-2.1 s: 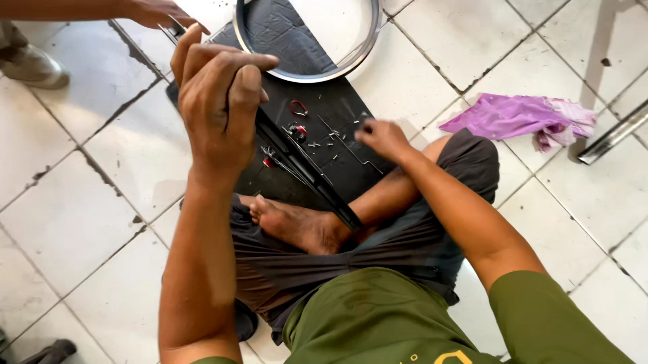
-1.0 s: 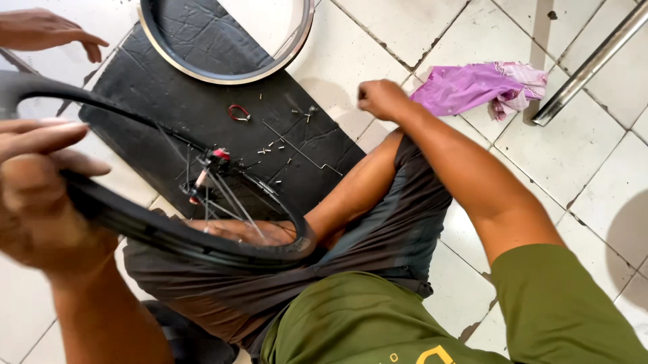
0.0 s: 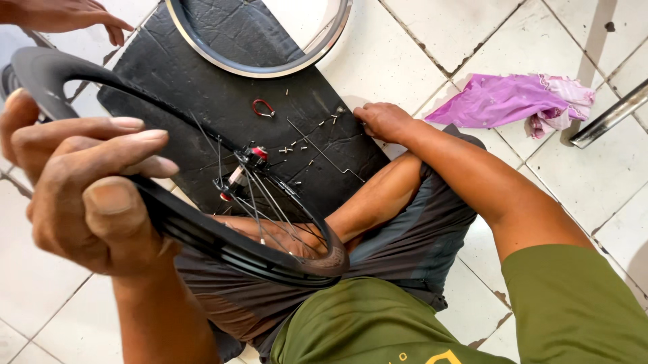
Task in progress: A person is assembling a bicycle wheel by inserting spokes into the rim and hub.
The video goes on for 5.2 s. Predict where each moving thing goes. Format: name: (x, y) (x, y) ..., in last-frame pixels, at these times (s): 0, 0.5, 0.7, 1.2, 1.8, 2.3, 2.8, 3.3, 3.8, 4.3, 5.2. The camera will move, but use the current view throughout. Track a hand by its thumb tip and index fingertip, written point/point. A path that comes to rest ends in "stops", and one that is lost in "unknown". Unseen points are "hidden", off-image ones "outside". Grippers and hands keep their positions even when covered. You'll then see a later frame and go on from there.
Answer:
black bicycle wheel with red hub: (202, 172) (198, 180) (196, 177) (188, 187) (158, 152) (127, 206) (132, 262) (177, 212) (198, 199) (225, 188) (225, 187)
long metal spoke with bent end: (322, 154) (322, 154) (322, 154) (322, 154) (311, 142) (302, 133) (299, 147) (291, 193) (301, 222) hidden hidden
left hand: (104, 192)/(152, 146) (125, 182)/(176, 146) (122, 187)/(174, 142) (132, 202)/(181, 147) (78, 191)/(154, 149) (34, 211)/(123, 155) (43, 188)/(126, 147) (71, 158)/(83, 124) (209, 211)/(220, 192) (272, 213)/(277, 205) (271, 218)/(272, 208)
right hand: (368, 127)/(362, 120) (351, 125)/(353, 119) (338, 116)/(340, 114) (320, 129)/(320, 128) (279, 116)/(266, 105) (322, 156)/(329, 141) (325, 141)/(332, 146) (322, 216)/(332, 198) (326, 235)/(323, 222) (370, 233)/(342, 225) (409, 199)/(394, 196)

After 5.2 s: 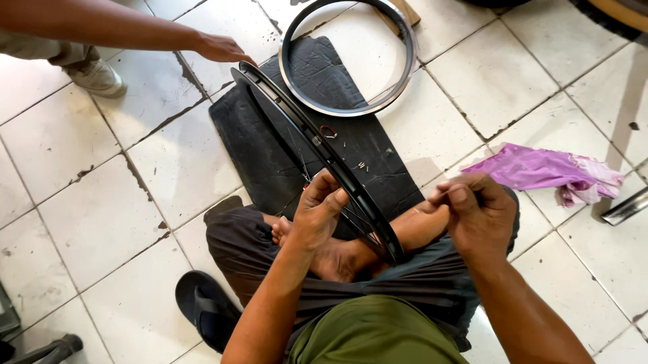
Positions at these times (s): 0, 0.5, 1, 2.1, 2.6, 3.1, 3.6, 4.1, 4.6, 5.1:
black bicycle wheel with red hub: (319, 162) (313, 167) (312, 169) (304, 166) (305, 167) (312, 168) (312, 168) (315, 167) (308, 172) (307, 174)
long metal spoke with bent end: hidden (453, 230) (451, 220) (479, 218) (490, 224) (496, 235) (509, 253) (506, 248) (492, 241) (492, 239)
left hand: (345, 191)/(347, 186) (341, 196)/(343, 193) (336, 203)/(347, 193) (346, 196)/(348, 193) (345, 195)/(349, 187) (344, 197)/(348, 193) (339, 200)/(342, 196) (338, 197)/(340, 193) (343, 197)/(344, 192) (347, 194)/(347, 197)
right hand: (456, 186)/(443, 187) (384, 205)/(377, 202) (411, 216)/(404, 214) (356, 202)/(354, 196) (361, 197)/(359, 197) (359, 200)/(357, 203) (374, 212)/(373, 211) (367, 201)/(363, 205) (355, 203)/(353, 203) (355, 205)/(351, 203)

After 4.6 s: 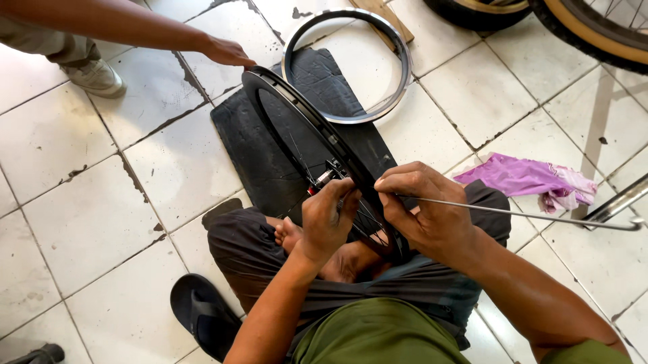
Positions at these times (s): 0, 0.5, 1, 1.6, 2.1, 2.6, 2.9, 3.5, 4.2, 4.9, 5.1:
long metal spoke with bent end: (511, 212) (513, 210) (522, 221) (506, 225) (517, 211) (508, 209) (508, 210) (497, 252) (503, 217) stops
right hand: (378, 188)/(376, 188) (377, 191)/(374, 188) (404, 193)/(404, 191) (388, 188)/(386, 189) (379, 189)/(379, 186) (379, 192)/(376, 189) (380, 196)/(380, 190) (381, 198)/(380, 200) (371, 195)/(369, 196) stops

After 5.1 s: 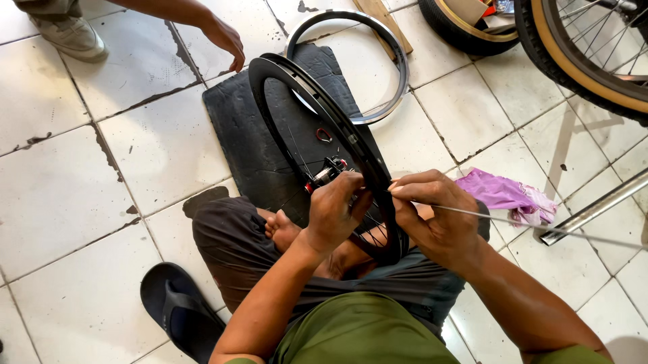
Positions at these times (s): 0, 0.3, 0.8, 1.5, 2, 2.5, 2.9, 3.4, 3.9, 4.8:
long metal spoke with bent end: (526, 225) (520, 232) (534, 263) (527, 245) (522, 266) (515, 264) (521, 234) (516, 251) (517, 248) (531, 167)
left hand: (372, 187)/(371, 184) (363, 192)/(368, 185) (365, 191)/(372, 180) (370, 189)/(367, 184) (368, 188)/(365, 185) (363, 187)/(366, 189) (375, 187)/(371, 188) (371, 189)/(375, 183) (370, 188)/(368, 190) (388, 191)/(388, 172)
right hand: (391, 194)/(394, 191) (405, 202)/(409, 200) (413, 201)/(414, 199) (400, 193)/(399, 193) (398, 194)/(399, 197) (395, 194)/(395, 196) (395, 192)/(394, 190) (393, 194)/(393, 194) (401, 203)/(402, 195) (456, 172)/(459, 167)

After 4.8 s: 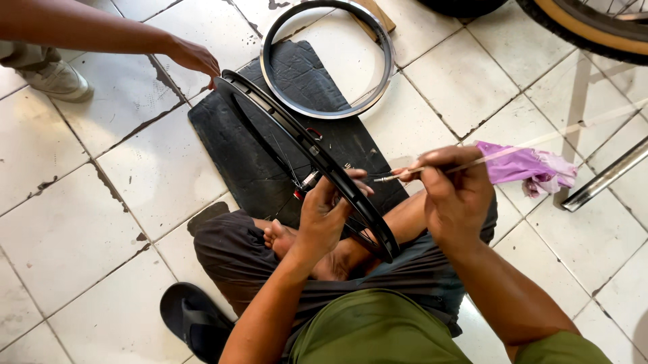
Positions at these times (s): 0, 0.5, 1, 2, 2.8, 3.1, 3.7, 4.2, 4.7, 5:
long metal spoke with bent end: (506, 152) (486, 136) (450, 217) hidden (472, 215) (470, 221) (469, 175) (471, 190) (473, 205) (477, 170)
left hand: (367, 193)/(364, 172) (360, 175)/(368, 188) (365, 172)/(369, 194) (331, 163)/(325, 175) (313, 171)/(319, 159) (315, 179)/(322, 156) (317, 154)/(320, 148) (321, 165)/(336, 154) (339, 171)/(342, 169) (358, 183)/(356, 174)
right hand: (427, 167)/(431, 160) (414, 160)/(414, 156) (371, 185)/(368, 175) (394, 171)/(378, 174) (389, 211)/(373, 212) (388, 215)/(369, 214) (391, 196)/(373, 202) (393, 205)/(370, 207) (420, 199)/(395, 195) (392, 207)/(392, 204)

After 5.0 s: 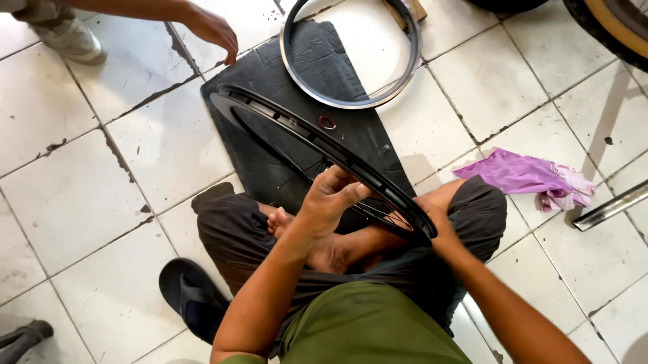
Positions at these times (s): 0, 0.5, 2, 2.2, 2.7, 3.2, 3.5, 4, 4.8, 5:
long metal spoke with bent end: (498, 187) (513, 127) (528, 228) (530, 222) (528, 216) (537, 175) (536, 188) (538, 183) (528, 204) (531, 184)
left hand: (371, 187)/(371, 177) (355, 180)/(357, 171) (367, 181)/(372, 176) (371, 177)/(374, 172) (367, 178)/(369, 178) (367, 177)/(368, 179) (366, 180)/(370, 179) (374, 178)/(373, 177) (369, 176)/(365, 174) (372, 176)/(373, 171)
right hand: (401, 209)/(401, 205) (457, 175)/(449, 170) (414, 185)/(416, 181) (405, 187)/(406, 186) (399, 187)/(401, 183) (400, 181)/(401, 177) (397, 183)/(397, 178) (400, 181)/(396, 176) (390, 181)/(386, 176) (396, 176)/(392, 171)

